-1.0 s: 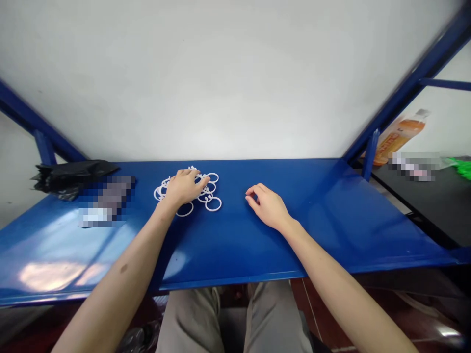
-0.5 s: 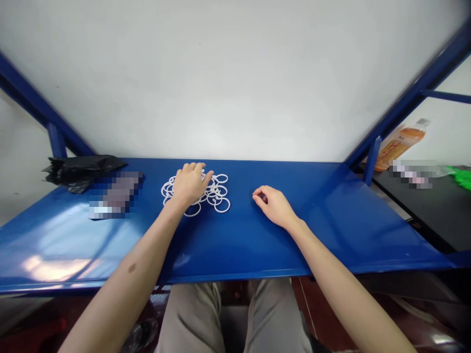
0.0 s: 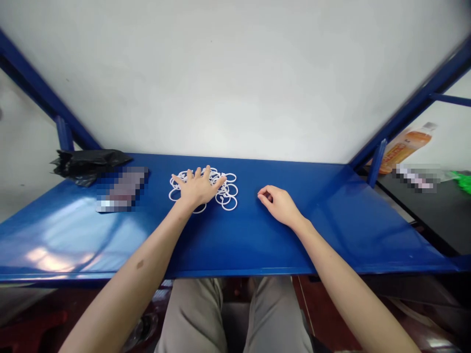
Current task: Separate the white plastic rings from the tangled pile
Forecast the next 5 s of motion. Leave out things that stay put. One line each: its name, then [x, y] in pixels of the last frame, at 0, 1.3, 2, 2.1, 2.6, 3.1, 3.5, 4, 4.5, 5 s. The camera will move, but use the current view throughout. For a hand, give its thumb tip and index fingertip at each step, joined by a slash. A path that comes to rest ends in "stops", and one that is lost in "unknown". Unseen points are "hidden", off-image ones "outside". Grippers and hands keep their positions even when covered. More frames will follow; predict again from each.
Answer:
white plastic ring: hidden hidden hidden hidden hidden hidden hidden [243, 199] [245, 190] [242, 189]
left hand: [224, 177]/[210, 167] [196, 154]/[201, 160] [221, 175]/[218, 170] [221, 173]/[217, 172] [219, 174]/[216, 173] [217, 176]/[216, 173] [223, 180]/[229, 177] [232, 187]/[236, 188] [229, 181]/[239, 178] [238, 182]/[241, 186]
right hand: [261, 195]/[259, 198] [260, 196]/[258, 198] [260, 196]/[258, 199] [260, 196]/[258, 199] [248, 202]/[245, 201] [220, 211]/[217, 204] [239, 195]/[241, 189] [243, 194]/[241, 194] [248, 186]/[247, 186] [246, 184]/[244, 188]

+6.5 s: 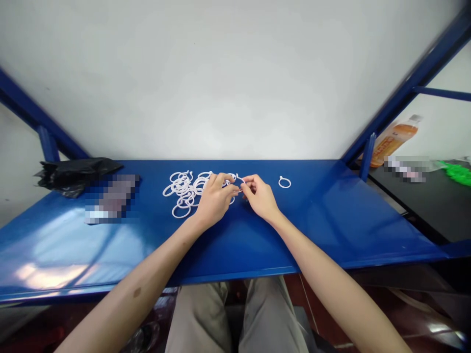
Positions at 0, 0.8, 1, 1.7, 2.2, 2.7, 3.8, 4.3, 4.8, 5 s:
white plastic ring: [237, 183] [232, 192] [234, 193] [285, 182] [281, 187] stops
white plastic ring: hidden hidden hidden hidden [232, 188] [234, 191] [286, 180] stops
left hand: [236, 190]/[239, 192] [227, 184]/[233, 180] [228, 184]/[234, 178] [228, 190]/[228, 193] [227, 182]/[227, 182] [229, 186]/[232, 185] [228, 184]/[229, 186] [236, 189]/[237, 191] [231, 185]/[234, 180] [231, 187]/[235, 184]
right hand: [242, 184]/[241, 182] [238, 188]/[235, 191] [237, 189]/[233, 193] [287, 175]/[287, 175] [237, 189]/[235, 184] [240, 189]/[236, 191] [290, 175]/[289, 172] [240, 186]/[240, 180] [242, 188]/[238, 186] [240, 189]/[237, 190]

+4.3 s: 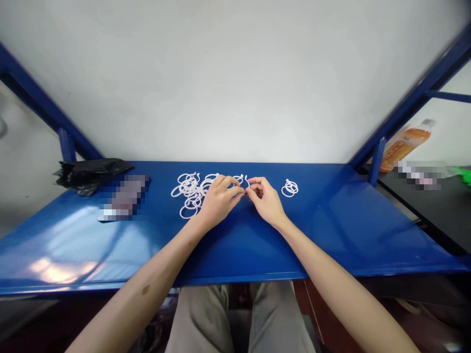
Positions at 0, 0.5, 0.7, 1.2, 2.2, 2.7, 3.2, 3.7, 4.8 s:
white plastic ring: [244, 183] [242, 191] [242, 192] [247, 188] [278, 185] [292, 183] stops
left hand: [242, 192]/[244, 194] [237, 188]/[241, 183] [237, 189]/[241, 187] [241, 188]/[244, 181] [237, 194]/[236, 194] [235, 187]/[243, 186] [238, 187]/[242, 180] [242, 189]/[242, 188] [237, 195]/[242, 194]
right hand: [246, 189]/[246, 182] [248, 190]/[244, 189] [246, 191]/[243, 193] [251, 185]/[247, 184] [275, 177]/[271, 174] [246, 189]/[245, 191] [243, 187]/[241, 193] [248, 188]/[245, 183] [247, 194]/[242, 201]

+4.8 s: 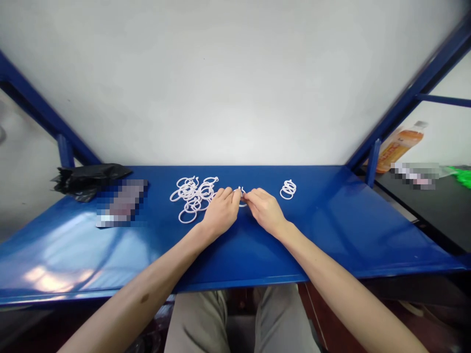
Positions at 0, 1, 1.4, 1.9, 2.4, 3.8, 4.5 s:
white plastic ring: [241, 199] [280, 186] stops
white plastic ring: hidden [241, 198] [242, 194] [244, 195] [243, 198] [297, 188] [297, 188]
left hand: [236, 198]/[241, 198] [239, 202]/[240, 204] [243, 198]/[244, 200] [239, 193]/[242, 191] [239, 194]/[242, 196] [233, 188]/[230, 195] [237, 191]/[237, 198]
right hand: [246, 197]/[241, 204] [289, 179]/[288, 179] [248, 191]/[246, 190] [246, 191]/[248, 192] [244, 195]/[243, 198] [244, 192]/[241, 189] [245, 196]/[241, 198]

